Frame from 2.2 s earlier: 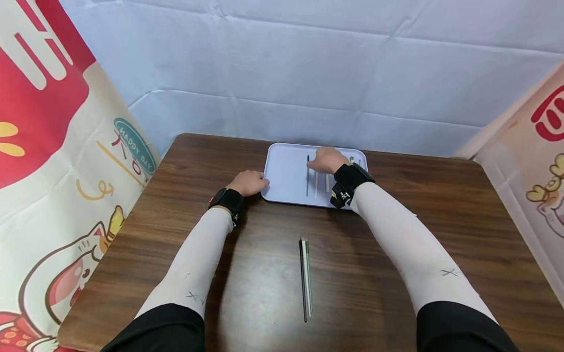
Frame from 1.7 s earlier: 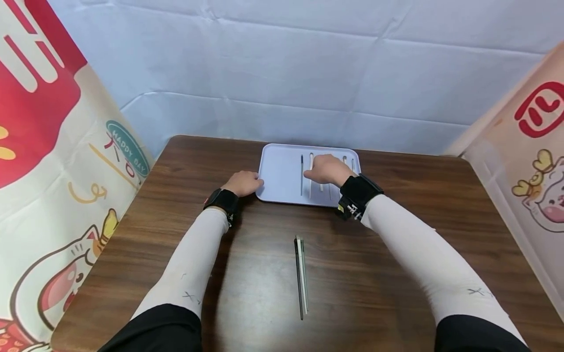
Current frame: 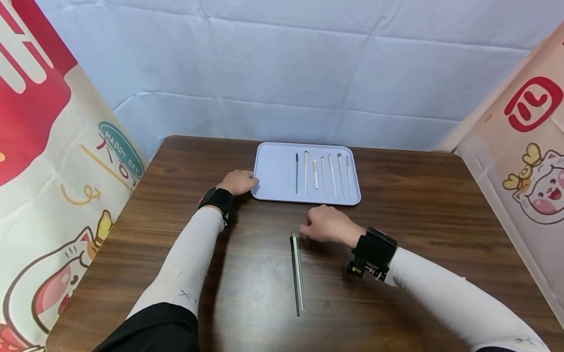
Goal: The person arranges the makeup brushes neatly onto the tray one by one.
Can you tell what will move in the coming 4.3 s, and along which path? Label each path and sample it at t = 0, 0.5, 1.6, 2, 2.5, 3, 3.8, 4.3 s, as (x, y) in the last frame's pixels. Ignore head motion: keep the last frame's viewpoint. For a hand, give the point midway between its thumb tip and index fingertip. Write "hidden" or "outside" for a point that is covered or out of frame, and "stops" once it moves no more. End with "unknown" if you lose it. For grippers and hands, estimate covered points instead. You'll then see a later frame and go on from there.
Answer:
dark green makeup brush: (301, 273) (301, 273) (301, 271) (305, 271) (309, 264) (306, 249) (299, 229) (294, 217)
right hand: (314, 232) (314, 244) (315, 258) (314, 258) (315, 252) (312, 238) (305, 217) (300, 207)

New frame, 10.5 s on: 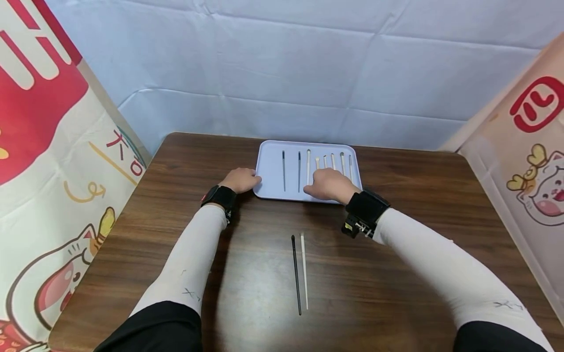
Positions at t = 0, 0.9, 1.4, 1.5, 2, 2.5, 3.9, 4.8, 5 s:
cream makeup brush: (305, 271) (305, 271) (305, 271) (305, 271) (305, 271) (306, 271) (306, 249) (297, 224) (294, 216)
right hand: (320, 191) (324, 222) (319, 239) (319, 243) (318, 259) (315, 265) (314, 246) (305, 219) (302, 214)

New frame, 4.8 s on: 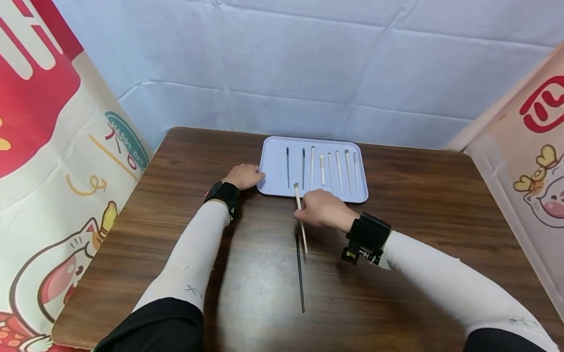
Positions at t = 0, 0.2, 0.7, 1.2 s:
cream makeup brush: (301, 221) (298, 213) (290, 204) (286, 191)
right hand: (310, 217) (306, 211) (297, 196) (294, 182)

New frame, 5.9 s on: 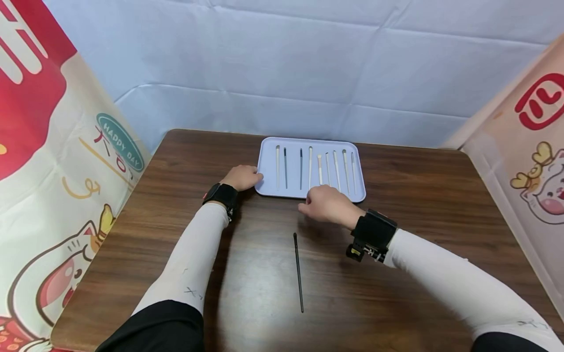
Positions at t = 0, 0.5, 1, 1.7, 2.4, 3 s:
right hand: (314, 210) (316, 234) (315, 253) (310, 268) stops

